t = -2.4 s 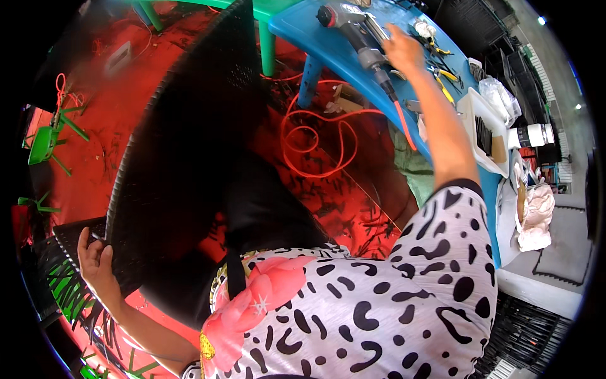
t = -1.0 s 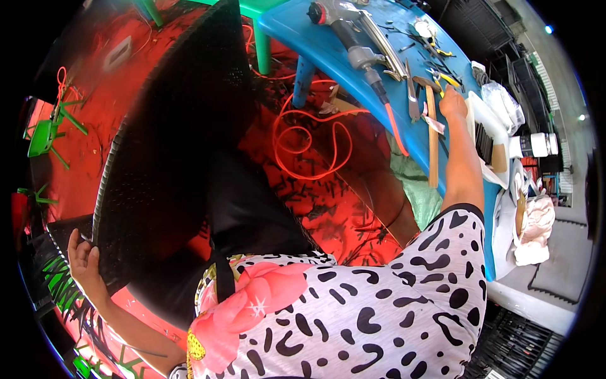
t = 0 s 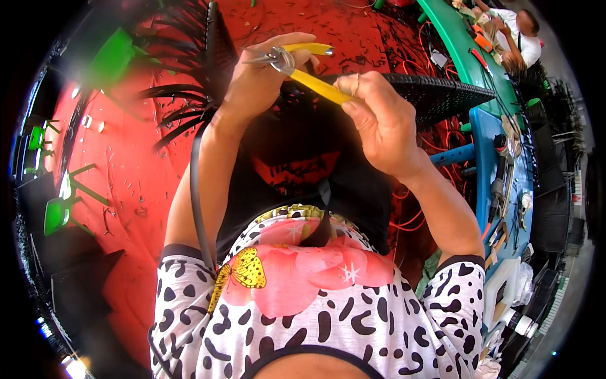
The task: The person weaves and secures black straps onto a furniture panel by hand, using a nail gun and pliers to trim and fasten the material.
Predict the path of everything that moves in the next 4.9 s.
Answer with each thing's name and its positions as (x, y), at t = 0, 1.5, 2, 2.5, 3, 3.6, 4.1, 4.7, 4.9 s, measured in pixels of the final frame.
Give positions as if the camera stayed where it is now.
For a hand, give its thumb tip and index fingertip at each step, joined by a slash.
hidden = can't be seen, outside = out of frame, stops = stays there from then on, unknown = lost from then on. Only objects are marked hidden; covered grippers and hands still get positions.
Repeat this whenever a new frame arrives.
yellow-handled cutting pliers: (301, 66) (387, 78) (512, 224) (498, 246) stops
black woven furniture panel: (350, 109) (350, 109) (368, 125) (338, 109) (324, 115) (333, 117) (342, 114) stops
black plastic strap: hidden hidden hidden (277, 73) (326, 57) (355, 54) (325, 66) (302, 58) (306, 59)
left hand: (308, 54)/(315, 36) (285, 66)/(294, 39) (259, 56)/(271, 39) (262, 42)/(275, 20) (284, 46)/(269, 12) (315, 96)/(308, 76) (325, 92)/(311, 81) (314, 93)/(324, 75) (310, 92)/(324, 74)
right hand: (342, 104)/(342, 82) (392, 96)/(400, 70) (506, 217)/(513, 229) (454, 134)/(461, 117) (311, 80)/(319, 74) (348, 56)/(343, 77) (317, 35)/(321, 49) (298, 65)/(311, 68) (302, 62)/(296, 52)

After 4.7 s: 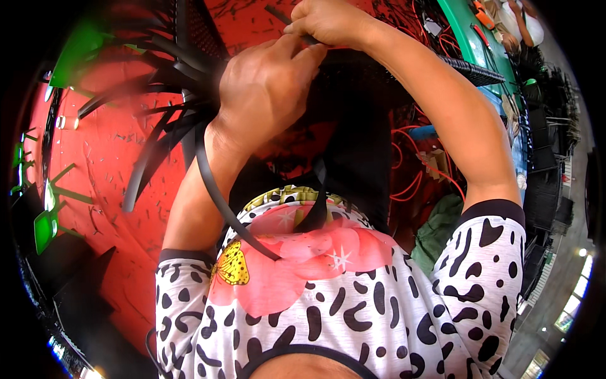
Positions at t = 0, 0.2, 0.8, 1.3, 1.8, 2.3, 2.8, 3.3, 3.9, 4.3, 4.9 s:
grey pneumatic nail gun: (500, 148) (500, 148) (500, 148) (500, 148) (500, 148) (500, 148) (500, 148) (500, 148) (500, 148) (505, 135) (500, 143)
black woven furniture panel: (346, 85) (346, 87) (342, 88) (340, 85) (338, 86) (322, 95) (323, 96) (335, 89) (355, 97) (370, 81) (324, 84)
black plastic strap: (292, 25) (299, 25) (309, 33) (310, 35) (310, 39) (318, 60) (323, 80) (306, 42) hidden hidden hidden
left hand: (309, 65)/(321, 45) (304, 64)/(321, 44) (300, 69)/(314, 44) (298, 72)/(319, 44) (300, 68)/(320, 43) (299, 61)/(309, 43) (300, 67)/(306, 47) (306, 67)/(298, 51) (296, 59)/(303, 41) (261, 56)/(267, 43) (278, 61)/(278, 44)
right hand: (286, 32)/(302, 35) (291, 29)/(283, 18) (310, 18)/(297, 15) (309, 39)/(291, 36) (322, 43)/(302, 43) (319, 73)/(330, 64) (338, 71)/(344, 83) (287, 20)/(295, 23) (282, 26)/(286, 16) (492, 117)/(510, 125) (490, 143)/(494, 147)

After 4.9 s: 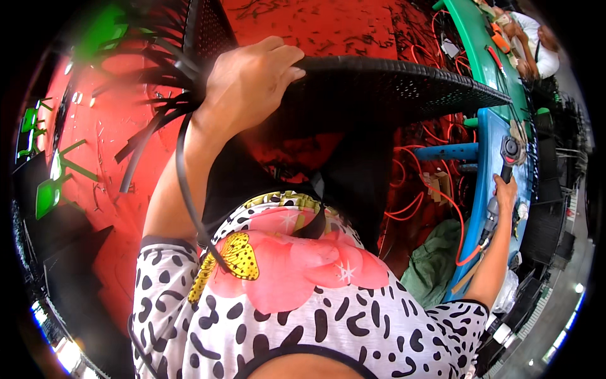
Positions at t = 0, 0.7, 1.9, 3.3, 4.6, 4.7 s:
grey pneumatic nail gun: (507, 172) (433, 134) (440, 135) (506, 185) stops
wooden-handled hammer: (469, 275) (469, 275) (469, 275) (469, 275) (519, 237) (506, 221)
black woven furniture panel: (336, 95) (338, 108) (347, 113) (374, 81) (361, 101) (367, 101)
left hand: (295, 67)/(296, 51) (327, 78)/(327, 66) (328, 88)/(329, 69) (242, 47)/(249, 32) (298, 42)/(307, 11) (303, 41)/(313, 10)
right hand: (496, 172)/(500, 176) (423, 187)/(426, 176) (434, 166)/(433, 161) (490, 242)/(499, 250) (509, 220)/(519, 209) (503, 213)/(516, 198)

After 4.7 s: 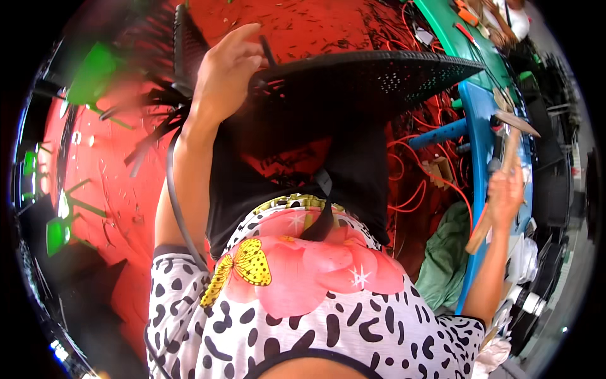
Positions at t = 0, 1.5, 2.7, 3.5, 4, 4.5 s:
yellow-handled cutting pliers: hidden (501, 203) (383, 69) (337, 64) (492, 175) (499, 202)
wooden-handled hammer: (502, 175) (493, 241) hidden hidden (498, 234) (498, 234)
black woven furniture panel: (327, 95) (354, 90) (313, 97) (313, 105) (350, 105) (319, 100)
black plastic strap: (268, 52) hidden (279, 51) (286, 59) hidden hidden
left hand: (254, 56)/(258, 27) (235, 58)/(239, 31) (272, 49)/(276, 45) (278, 60)/(279, 57) (251, 99)/(240, 99) (246, 60)/(258, 46)
right hand: (501, 173)/(511, 155) (498, 233)/(508, 229) (378, 91)/(387, 48) (350, 83)/(345, 48) (483, 167)/(491, 168) (480, 160)/(495, 154)

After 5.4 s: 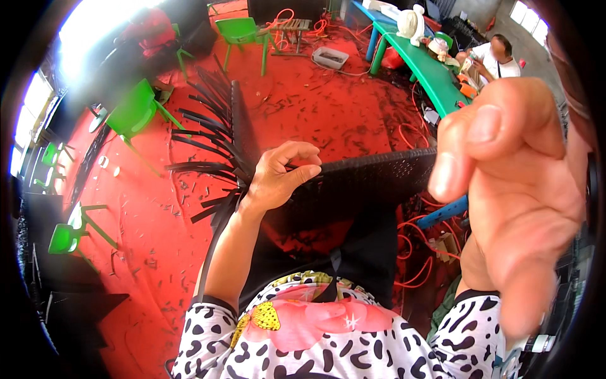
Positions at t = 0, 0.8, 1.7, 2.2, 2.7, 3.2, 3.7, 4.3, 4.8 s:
black woven furniture panel: (346, 189) (355, 181) (356, 179) (345, 188) (337, 187) (335, 191) (335, 190) (337, 193) (346, 191)
black plastic strap: hidden hidden hidden hidden hidden (301, 165) (335, 156) (327, 168) (330, 142)
left hand: (315, 168)/(315, 150) (318, 166)/(320, 148) (318, 170)/(319, 153) (317, 177)/(318, 159) (307, 150)/(311, 138) (288, 140)/(295, 122) (306, 151)/(309, 141) (316, 172)/(309, 166) (323, 175)/(315, 168)

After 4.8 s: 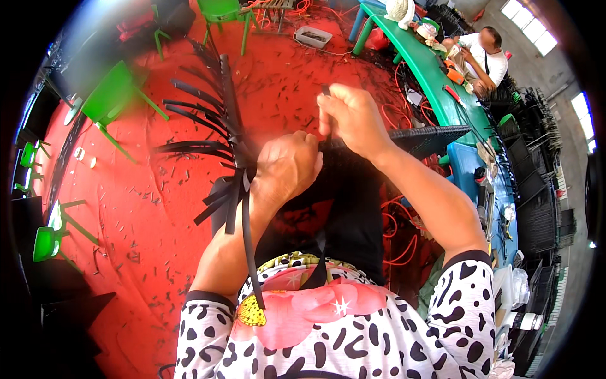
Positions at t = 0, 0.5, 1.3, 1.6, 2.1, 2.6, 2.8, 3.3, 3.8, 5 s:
black plastic strap: (328, 118) (310, 134) (327, 147) (329, 150) (324, 126) (311, 136) (309, 132) (303, 121) (308, 128) (300, 100)
left hand: (316, 153)/(308, 146) (310, 156)/(309, 143) (315, 161)/(311, 142) (316, 166)/(310, 144) (314, 154)/(312, 141) (311, 153)/(311, 139) (310, 151)/(316, 138) (309, 149)/(315, 136) (305, 149)/(311, 136) (308, 147)/(308, 130)
right hand: (318, 96)/(333, 116) (292, 114)/(302, 118) (355, 100)/(351, 116) (349, 120)/(355, 143) (305, 81)/(312, 94) (283, 109)/(292, 117) (288, 110)/(290, 118) (309, 115)/(288, 99) (309, 117)/(297, 117) (301, 108)/(301, 82)

